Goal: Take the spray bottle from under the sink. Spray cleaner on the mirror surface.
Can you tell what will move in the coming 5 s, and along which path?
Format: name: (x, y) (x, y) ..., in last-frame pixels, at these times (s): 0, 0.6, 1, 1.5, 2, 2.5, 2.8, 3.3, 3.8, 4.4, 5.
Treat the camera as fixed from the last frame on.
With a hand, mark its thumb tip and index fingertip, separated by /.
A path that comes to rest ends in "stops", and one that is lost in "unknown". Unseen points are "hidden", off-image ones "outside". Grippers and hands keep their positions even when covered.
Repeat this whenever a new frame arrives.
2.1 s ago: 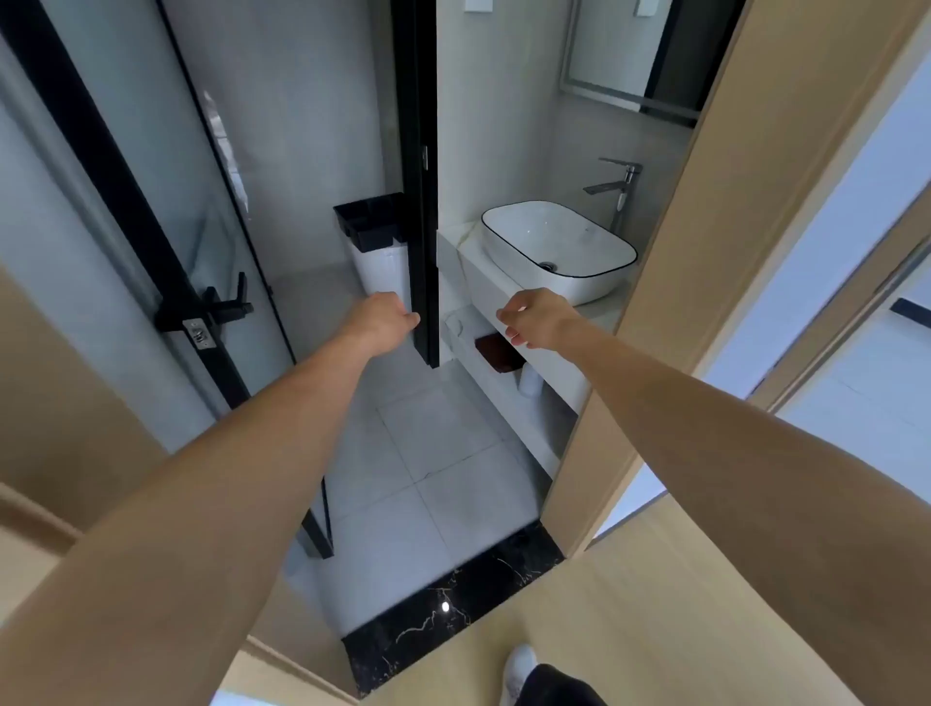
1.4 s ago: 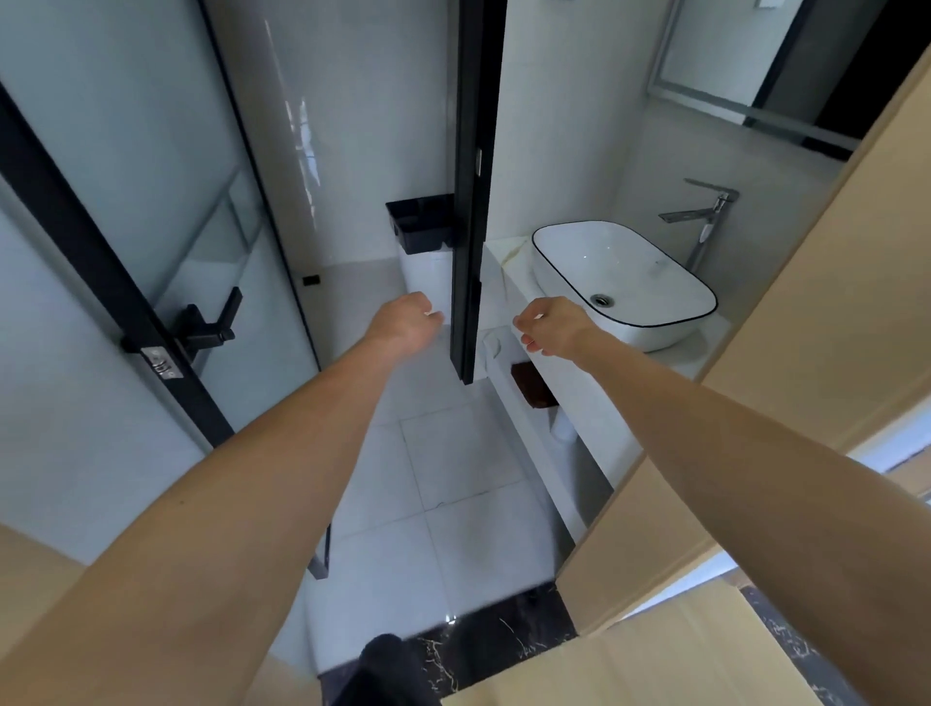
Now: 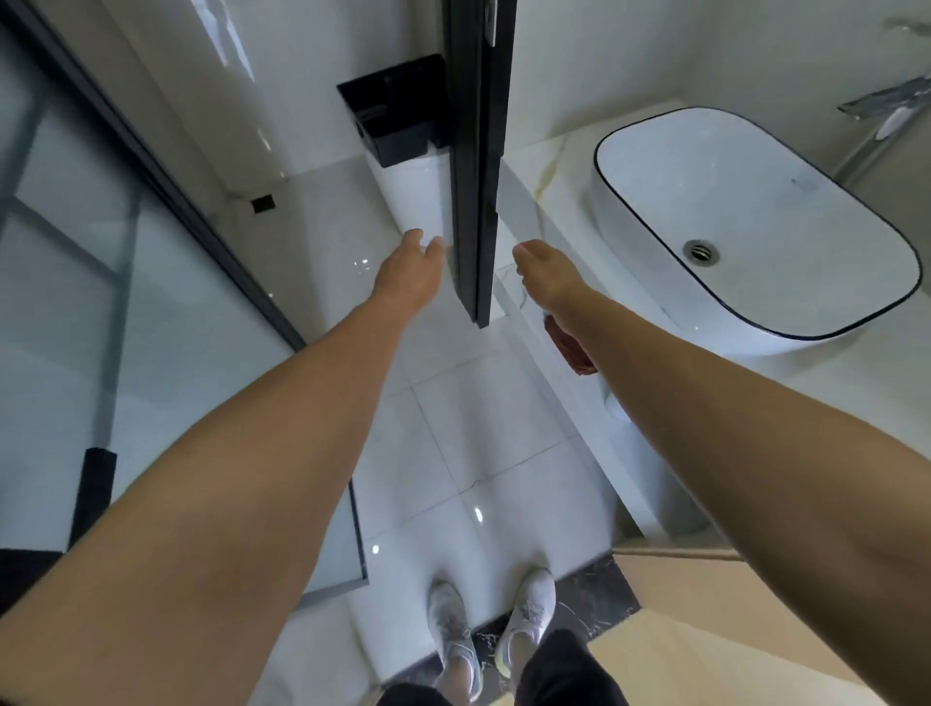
white spray bottle with green trigger: (617, 406) (617, 406) (617, 406) (617, 406) (617, 406) (628, 400) (625, 397) (596, 392) (535, 378) (474, 351) (476, 259)
left hand: (433, 238)/(420, 235) (454, 316)/(445, 309) (464, 339)/(460, 329) (509, 352)/(508, 338) (577, 374)/(579, 362) (619, 379)/(628, 379) (610, 368)/(628, 374) (579, 354)/(595, 371) (516, 341)/(535, 362) (437, 324)/(465, 340) (436, 256)/(456, 256)
right hand: (518, 249)/(512, 256) (522, 328)/(517, 329) (513, 353)/(514, 350) (548, 380)/(555, 373) (623, 418)/(622, 419) (632, 399)/(658, 397) (638, 393)/(656, 391) (611, 393)/(610, 390) (550, 374)/(548, 372) (486, 331)/(483, 328) (469, 237)/(479, 229)

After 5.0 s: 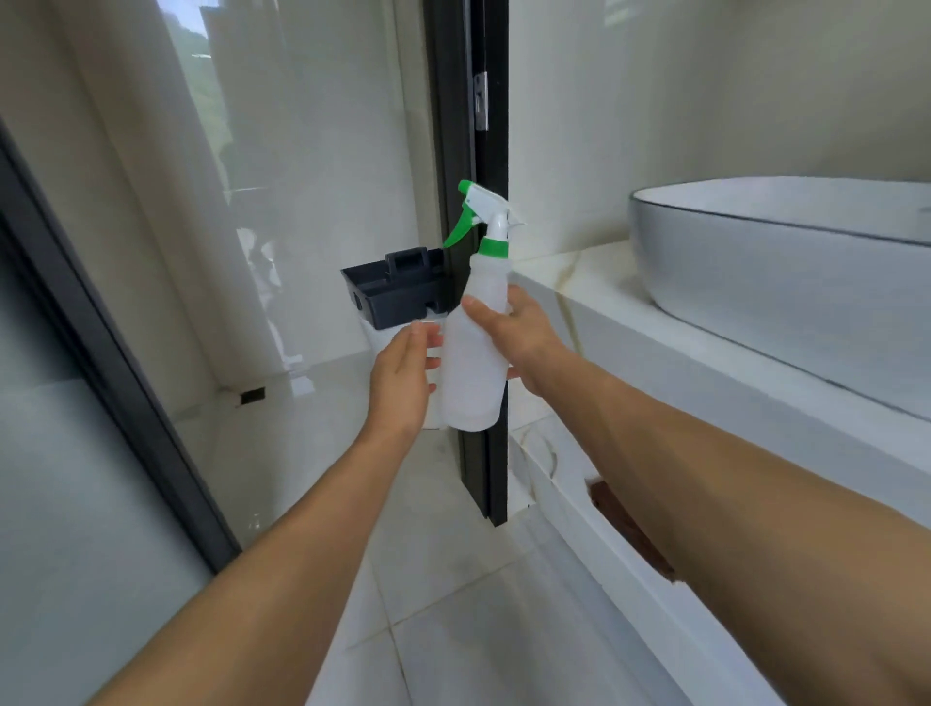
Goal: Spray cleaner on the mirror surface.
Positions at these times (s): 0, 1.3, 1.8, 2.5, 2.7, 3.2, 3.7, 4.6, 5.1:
white spray bottle with green trigger: (477, 323) hidden outside outside outside hidden outside outside outside

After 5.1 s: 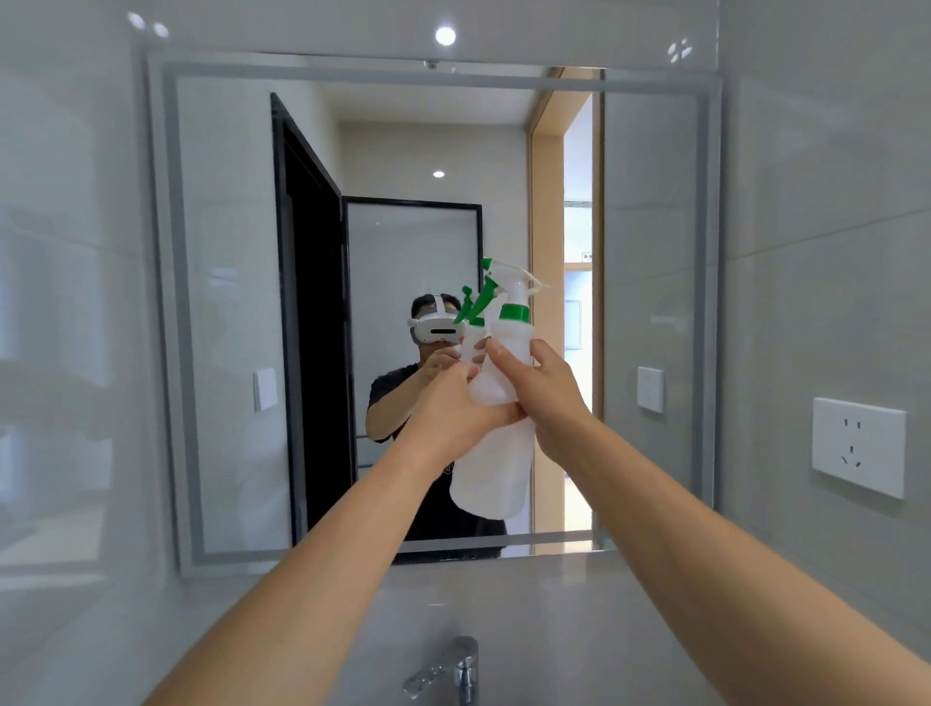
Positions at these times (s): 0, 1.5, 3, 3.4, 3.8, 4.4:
white spray bottle with green trigger: (499, 408) (323, 332) (404, 327) (464, 309) (509, 306) (584, 298)
left hand: (533, 406)/(514, 375) (354, 262)/(320, 236) (428, 271)/(417, 249) (491, 253)/(476, 226) (534, 241)/(522, 221) (617, 233)/(600, 203)
right hand: (488, 341)/(495, 345) (295, 407)/(329, 341) (373, 391)/(414, 334) (433, 373)/(474, 313) (477, 369)/(516, 316) (545, 359)/(588, 309)

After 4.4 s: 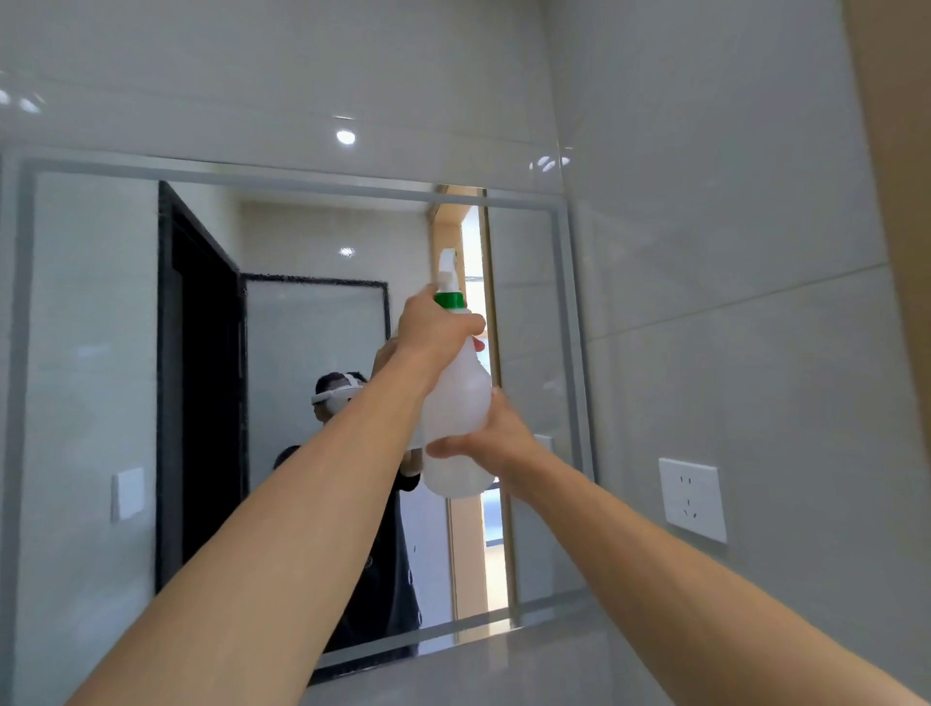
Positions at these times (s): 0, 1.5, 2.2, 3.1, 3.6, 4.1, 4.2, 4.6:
white spray bottle with green trigger: (457, 387) (544, 454) (517, 477) (310, 484) (215, 493) (28, 593) (3, 612) outside
left hand: (479, 330)/(465, 304) (563, 396)/(549, 374) (534, 421)/(521, 403) (343, 423)/(325, 402) (241, 426)/(224, 396) (58, 495)/(40, 474) (35, 511)/(18, 493) (19, 566)/(1, 541)
right hand: (422, 448)/(464, 395) (511, 509)/(548, 457) (486, 539)/(522, 485) (268, 564)/(319, 484) (171, 583)/(237, 499) outside/(67, 591) outside/(46, 609) outside/(27, 663)

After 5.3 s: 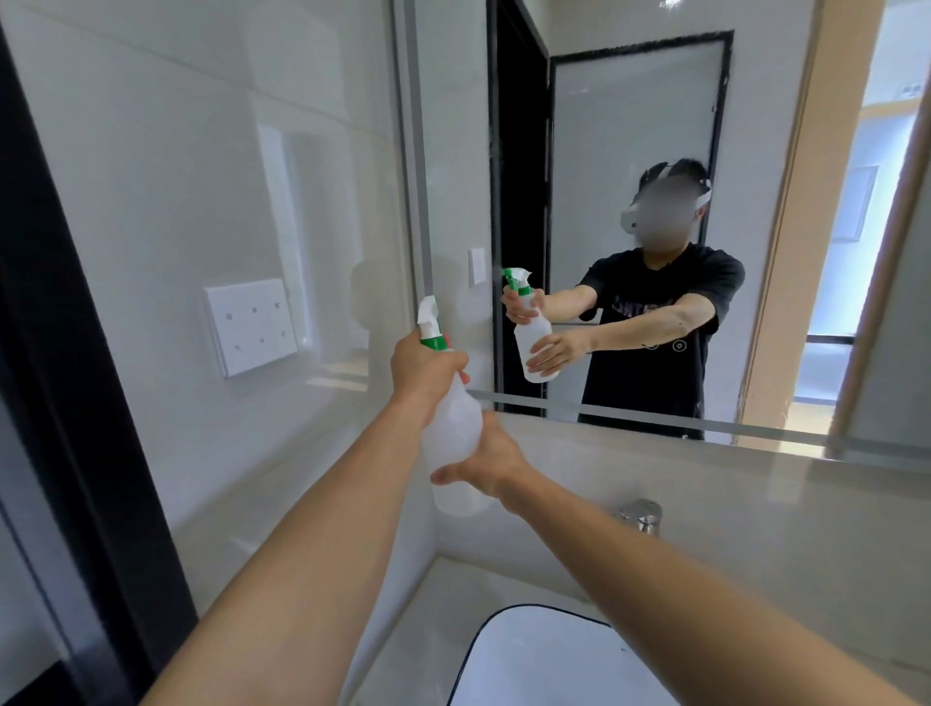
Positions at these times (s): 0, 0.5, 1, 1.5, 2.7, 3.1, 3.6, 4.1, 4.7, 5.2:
white spray bottle with green trigger: (451, 416) (479, 406) (552, 383) (650, 367) (892, 410) outside outside outside (875, 598) (752, 537)
left hand: (460, 368)/(451, 353) (498, 362)/(488, 332) (579, 341)/(573, 316) (693, 324)/(684, 285) outside outside outside outside outside/(918, 517) (796, 486)/(786, 446)
right hand: (430, 477)/(467, 422) (453, 465)/(494, 415) (520, 440)/(568, 395) (604, 419)/(665, 378) (809, 471)/(902, 425) (872, 511)/outside (866, 577)/outside (854, 628)/outside (804, 642)/(882, 614) (705, 585)/(767, 548)

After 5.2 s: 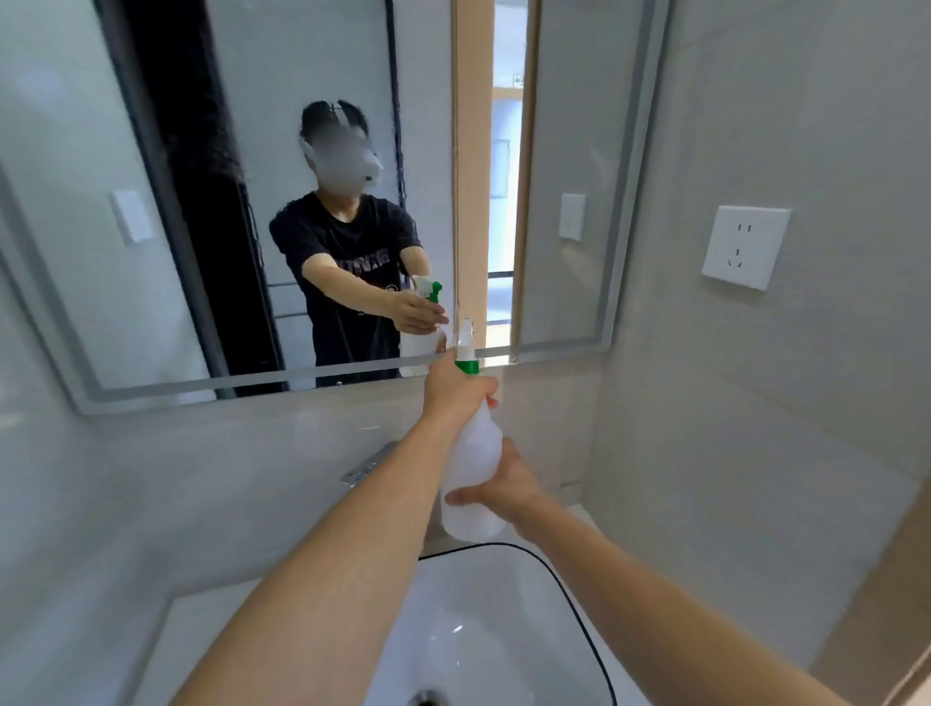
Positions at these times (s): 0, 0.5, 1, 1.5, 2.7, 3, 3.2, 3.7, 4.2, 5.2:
white spray bottle with green trigger: (471, 443) (354, 451) (338, 446) (234, 479) (77, 271) (110, 222) (160, 169) (279, 117) (404, 107) (478, 125)
left hand: (492, 391)/(482, 361) (370, 399)/(363, 375) (352, 393)/(336, 367) (238, 418)/(223, 396) (77, 186)/(48, 158) (119, 141)/(90, 100) (173, 85)/(139, 22) (291, 26)/outside (437, 22)/outside (504, 40)/(490, 7)
right hand: (445, 497)/(482, 446) (328, 517)/(372, 454) (318, 518)/(357, 447) (213, 562)/(258, 481) (58, 370)/(123, 289) (80, 320)/(150, 244) (135, 263)/(200, 194) (251, 208)/(305, 137) (369, 191)/(419, 132) (437, 203)/(481, 144)

